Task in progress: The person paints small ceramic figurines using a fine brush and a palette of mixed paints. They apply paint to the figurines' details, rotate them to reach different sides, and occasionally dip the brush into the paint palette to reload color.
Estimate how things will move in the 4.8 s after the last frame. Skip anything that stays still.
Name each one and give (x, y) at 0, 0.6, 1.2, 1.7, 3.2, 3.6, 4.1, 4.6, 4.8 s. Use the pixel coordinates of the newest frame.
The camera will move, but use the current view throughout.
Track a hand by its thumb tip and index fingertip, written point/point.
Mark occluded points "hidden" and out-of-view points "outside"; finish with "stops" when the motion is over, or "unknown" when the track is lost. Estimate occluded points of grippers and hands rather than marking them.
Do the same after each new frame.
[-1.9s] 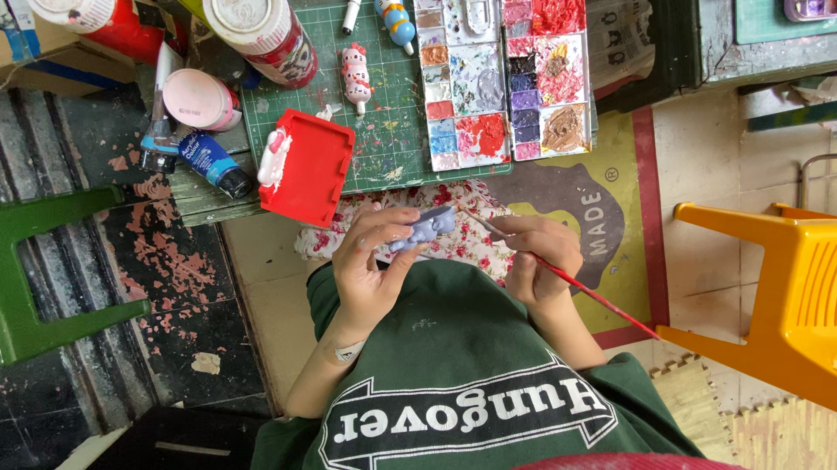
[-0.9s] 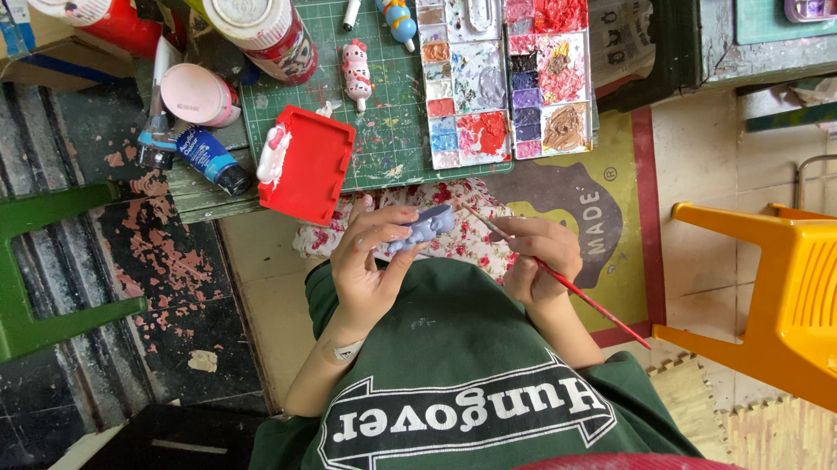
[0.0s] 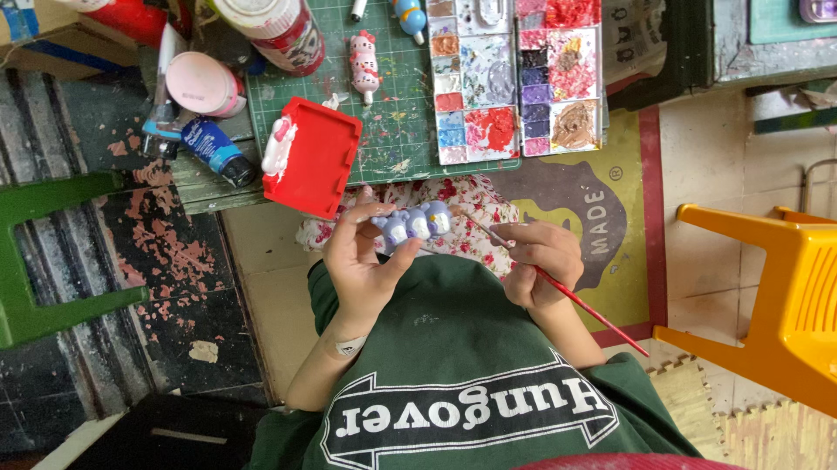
lavender-blue ceramic figurine: (415, 223) (411, 224) (411, 224) (407, 223) (415, 221) (411, 220) (432, 232) stops
fine paintbrush with red handle: (555, 282) (547, 283) (539, 285) (562, 263) (576, 243) (584, 234) (592, 240) (594, 229) (580, 264)
left hand: (416, 242)/(386, 207) (414, 240)/(383, 208) (413, 241)/(382, 208) (411, 241)/(378, 208) (409, 238)/(387, 200) (413, 239)/(384, 198) (431, 245)/(424, 254) (430, 244)/(425, 261) (431, 246)/(425, 261)
right hand: (521, 256)/(519, 251) (513, 252)/(511, 246) (502, 248)/(502, 245) (528, 245)/(518, 238) (546, 233)/(538, 227) (560, 221)/(559, 216) (564, 230)/(568, 223) (563, 216)/(566, 215) (546, 247)/(548, 234)

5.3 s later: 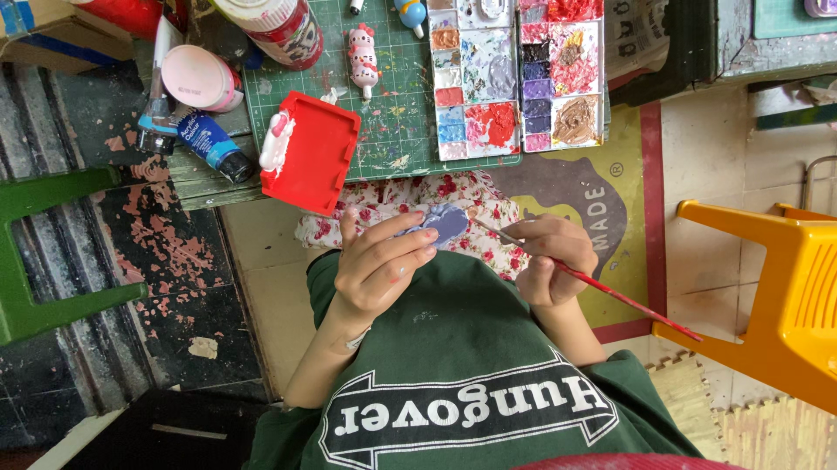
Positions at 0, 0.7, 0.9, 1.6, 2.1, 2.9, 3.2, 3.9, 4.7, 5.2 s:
lavender-blue ceramic figurine: (435, 227) (436, 228) (437, 227) (436, 224) (426, 224) (411, 209) (413, 217) (416, 237) stops
fine paintbrush with red handle: (585, 278) (582, 274) (585, 275) (589, 268) (601, 235) (587, 259) (585, 248) (571, 278) stops
left hand: (432, 241)/(430, 253) (432, 243)/(430, 256) (430, 241)/(429, 253) (427, 240)/(435, 252) (426, 239)/(397, 206) (403, 226)/(399, 188) (403, 233)/(417, 207) (427, 250)/(413, 217) stops
right hand: (540, 252)/(534, 243) (540, 244)/(533, 236) (543, 248)/(537, 237) (543, 242)/(539, 230) (558, 224)/(561, 218) (535, 248)/(534, 235) (535, 238)/(548, 222) (509, 249)/(520, 236) (506, 253)/(508, 237) (510, 258)/(507, 239)

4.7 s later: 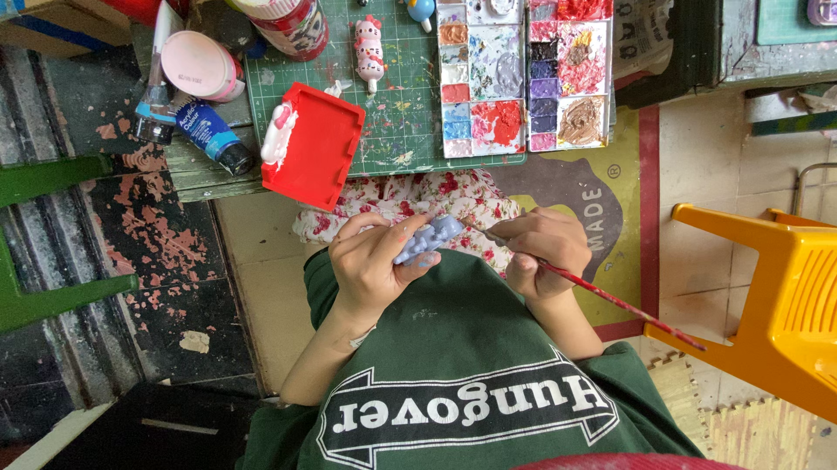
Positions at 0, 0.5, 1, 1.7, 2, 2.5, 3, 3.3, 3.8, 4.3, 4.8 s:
lavender-blue ceramic figurine: (428, 238) (426, 239) (426, 239) (417, 222) (420, 222) (422, 223) (423, 222) (424, 221) (423, 222) (417, 234) (417, 242)
fine paintbrush with red handle: (582, 283) (581, 284) (593, 286) (568, 270) (568, 277) (574, 276) (572, 278) (570, 277) (572, 278) (595, 271) (584, 226)
left hand: (443, 252)/(422, 216) (442, 251)/(421, 215) (442, 253)/(422, 215) (429, 234)/(419, 212) (427, 232)/(431, 226) (421, 231)/(440, 234) (423, 230)/(440, 232) (423, 228)/(438, 230) (427, 228)/(433, 228) (428, 246)/(408, 212) (430, 250)/(413, 220)
right hand: (518, 254)/(519, 237) (523, 259)/(518, 239) (538, 260)/(530, 237) (522, 235)/(523, 230) (515, 234)/(522, 231) (507, 229)/(518, 223) (502, 227)/(512, 226) (502, 230)/(510, 226) (504, 227)/(513, 227) (520, 241)/(527, 230) (505, 237)/(505, 237)

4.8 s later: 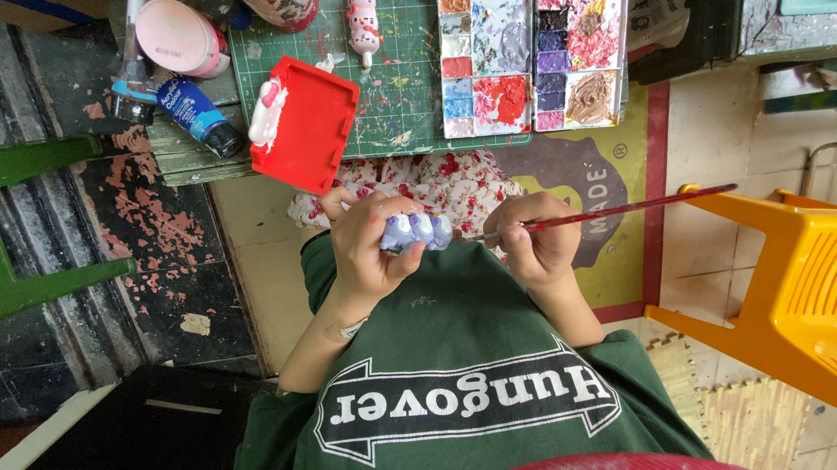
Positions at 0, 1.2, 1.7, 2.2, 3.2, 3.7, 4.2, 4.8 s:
lavender-blue ceramic figurine: (415, 231) (416, 232) (415, 232) (411, 204) (427, 203) (422, 206) stops
fine paintbrush with red handle: (595, 214) (600, 209) (598, 213) (586, 260) (601, 257) (565, 250) (553, 256) (553, 256)
left hand: (429, 240)/(411, 207) (431, 240)/(414, 211) (432, 239)/(411, 209) (387, 188)/(408, 208) (403, 193)/(429, 212) (403, 198)/(435, 203) stops
right hand: (509, 226)/(509, 225) (520, 214)/(518, 214) (524, 218)/(520, 217) (537, 241)/(548, 227) (536, 217)/(536, 219) (512, 213)/(527, 213) (490, 214)/(513, 213) (490, 213)/(513, 212)

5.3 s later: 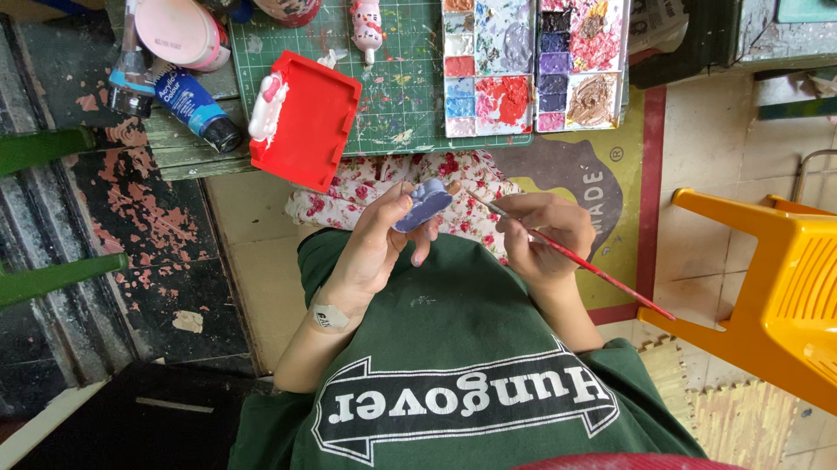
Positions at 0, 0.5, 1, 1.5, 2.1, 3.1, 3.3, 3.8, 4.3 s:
fine paintbrush with red handle: (568, 253) (576, 234) (585, 223) (594, 226) (594, 226) (599, 230) (598, 228) stops
left hand: (402, 197)/(428, 207) (405, 198)/(427, 210) (411, 203)/(424, 213) (425, 213)/(400, 198) (430, 219)/(414, 204) (428, 212)/(428, 223) (429, 212)/(429, 222) (422, 210)/(426, 221) (418, 209)/(422, 215)
right hand: (509, 210)/(525, 217) (512, 203)/(536, 198) (516, 198)/(537, 194) (539, 206)/(550, 199) (534, 201)/(544, 197) (533, 210)/(541, 202) (528, 206)/(536, 200) (537, 197)/(544, 195) (542, 202)/(549, 199)

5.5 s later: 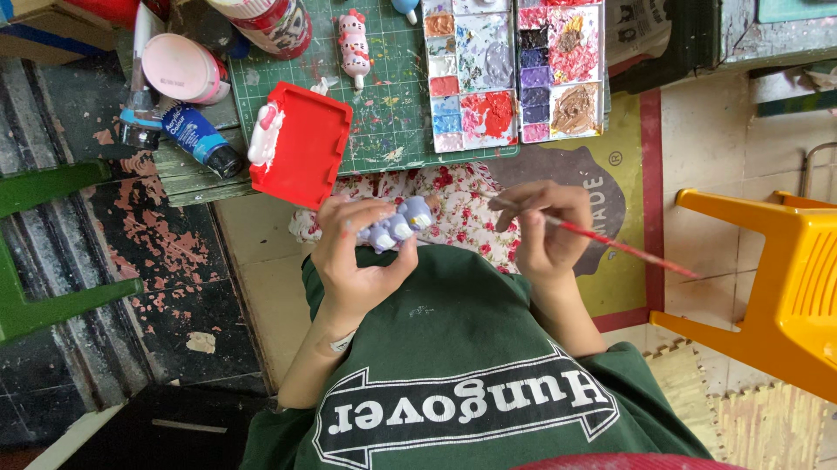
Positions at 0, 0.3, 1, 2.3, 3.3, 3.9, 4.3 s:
lavender-blue ceramic figurine: (396, 225) (395, 219) (393, 222) (392, 220) (353, 201) (281, 172) (342, 188)
fine paintbrush with red handle: (583, 232) (552, 233) (533, 252) (539, 249) (568, 208) (547, 191) (578, 208)
left hand: (408, 232)/(383, 213) (409, 232)/(378, 199) (410, 234)/(380, 200) (408, 231)/(377, 202) (358, 220)/(345, 179) (286, 190)/(276, 144) (332, 207)/(338, 166)
right hand: (530, 204)/(537, 199) (489, 216)/(500, 208) (476, 222)/(484, 220) (478, 215)/(485, 209) (513, 184)/(516, 179) (485, 183)/(491, 176) (498, 216)/(505, 212)

